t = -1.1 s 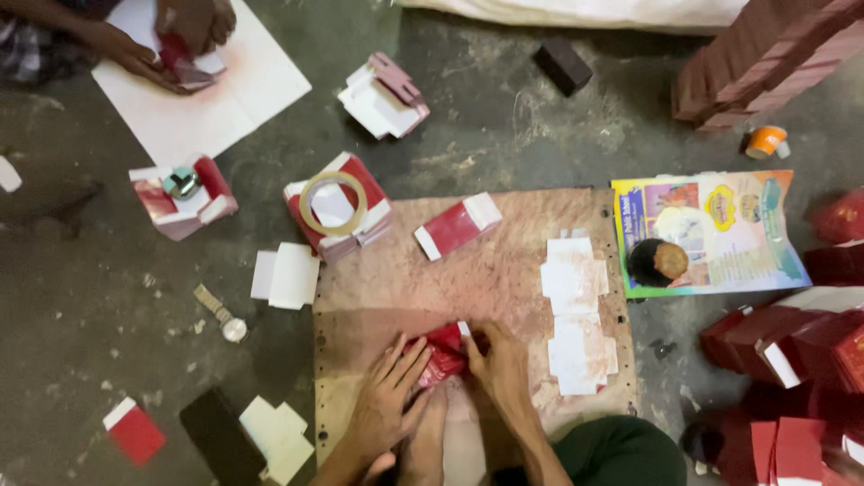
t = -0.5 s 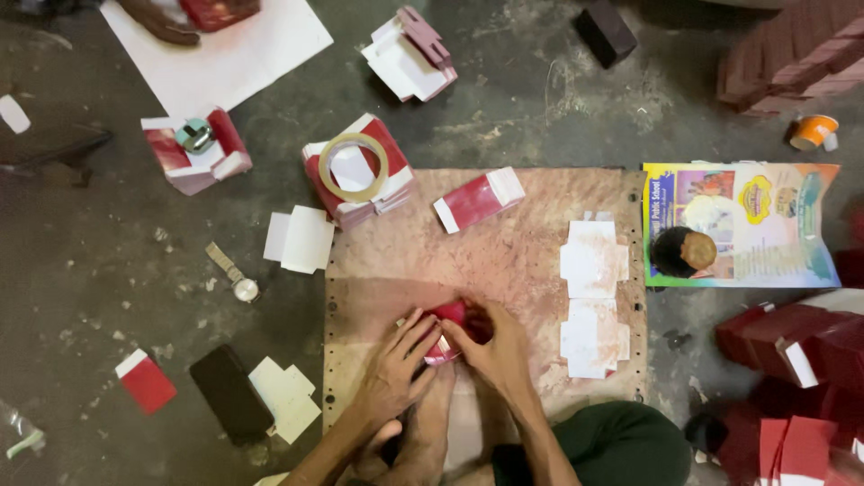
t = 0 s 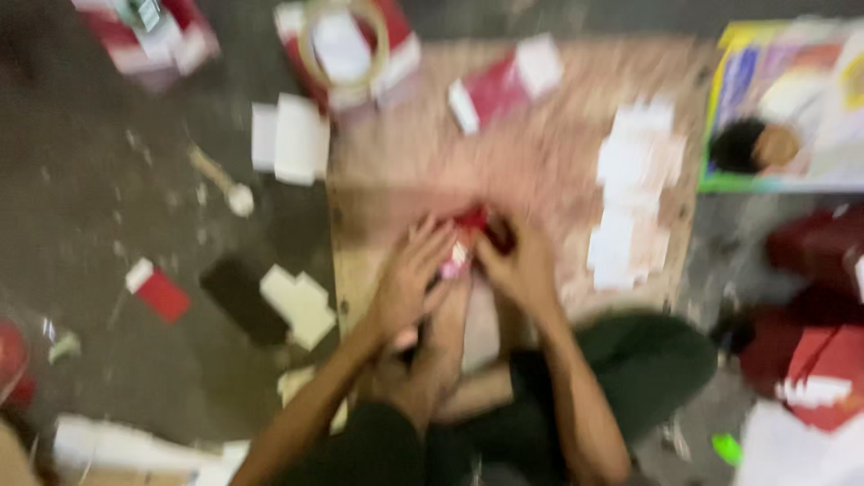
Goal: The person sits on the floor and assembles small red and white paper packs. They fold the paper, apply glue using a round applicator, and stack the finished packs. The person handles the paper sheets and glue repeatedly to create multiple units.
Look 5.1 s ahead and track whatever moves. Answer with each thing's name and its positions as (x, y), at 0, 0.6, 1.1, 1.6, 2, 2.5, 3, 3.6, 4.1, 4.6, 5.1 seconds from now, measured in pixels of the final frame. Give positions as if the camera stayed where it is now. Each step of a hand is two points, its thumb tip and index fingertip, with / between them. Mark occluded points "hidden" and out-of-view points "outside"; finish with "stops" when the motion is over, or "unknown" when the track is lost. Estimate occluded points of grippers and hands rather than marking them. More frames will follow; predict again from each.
fanned stack of red and white paper pack blanks: (468, 236) (466, 251) (462, 245) (458, 242) (461, 236) (456, 241) (457, 242) (455, 250) (450, 240) (457, 234) (450, 244)
left hand: (451, 289)/(455, 241) (446, 285)/(449, 238) (445, 283)/(440, 233) (439, 267)/(439, 231) (442, 266)/(454, 246) (425, 273)/(435, 242) (426, 278)/(440, 245) (426, 282)/(438, 244) (424, 281)/(438, 246) (426, 278)/(437, 241) (426, 279)/(434, 240)
right hand: (488, 240)/(496, 221) (482, 229)/(489, 217) (466, 242)/(477, 228) (471, 234)/(482, 216) (487, 249)/(495, 223) (496, 241)/(488, 219) (468, 239)/(480, 212) (473, 233)/(483, 221) (459, 241)/(474, 222) (458, 243)/(476, 216) (465, 234)/(477, 216)

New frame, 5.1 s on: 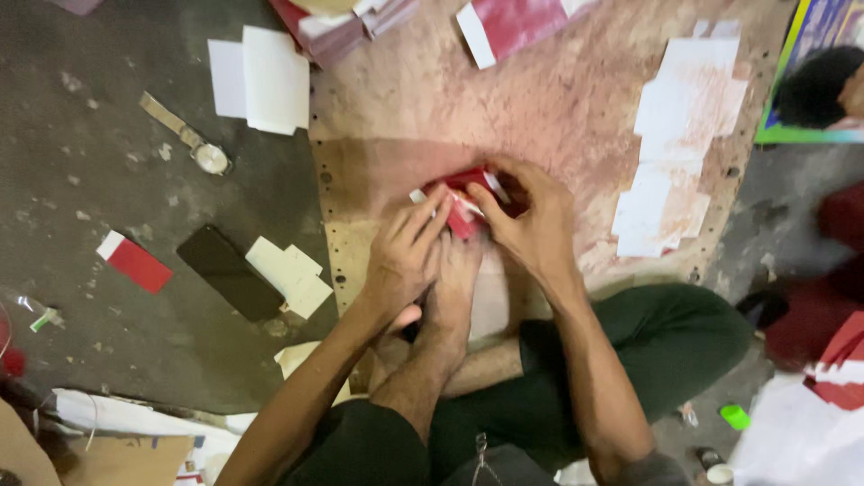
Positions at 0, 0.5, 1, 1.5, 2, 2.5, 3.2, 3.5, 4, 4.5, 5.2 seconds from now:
fanned stack of red and white paper pack blanks: (464, 197) (462, 187) (469, 191) (463, 195) (467, 195) (471, 191) (469, 193) (465, 187) (463, 184) (465, 195) (488, 173)
left hand: (435, 236)/(446, 192) (437, 232)/(444, 190) (434, 236)/(445, 196) (434, 234)/(443, 193) (435, 231)/(442, 195) (434, 228)/(440, 194) (433, 230)/(444, 195) (431, 228)/(435, 185) (431, 226)/(437, 183) (432, 217)/(436, 203) (478, 225)/(477, 168)
right hand: (482, 186)/(498, 163) (480, 187)/(493, 166) (483, 186)/(490, 170) (470, 189)/(484, 167) (464, 196)/(485, 167) (465, 196)/(485, 165) (458, 194)/(469, 183) (470, 182)/(481, 161) (469, 185)/(475, 167) (476, 190)/(494, 152) (498, 217)/(511, 192)

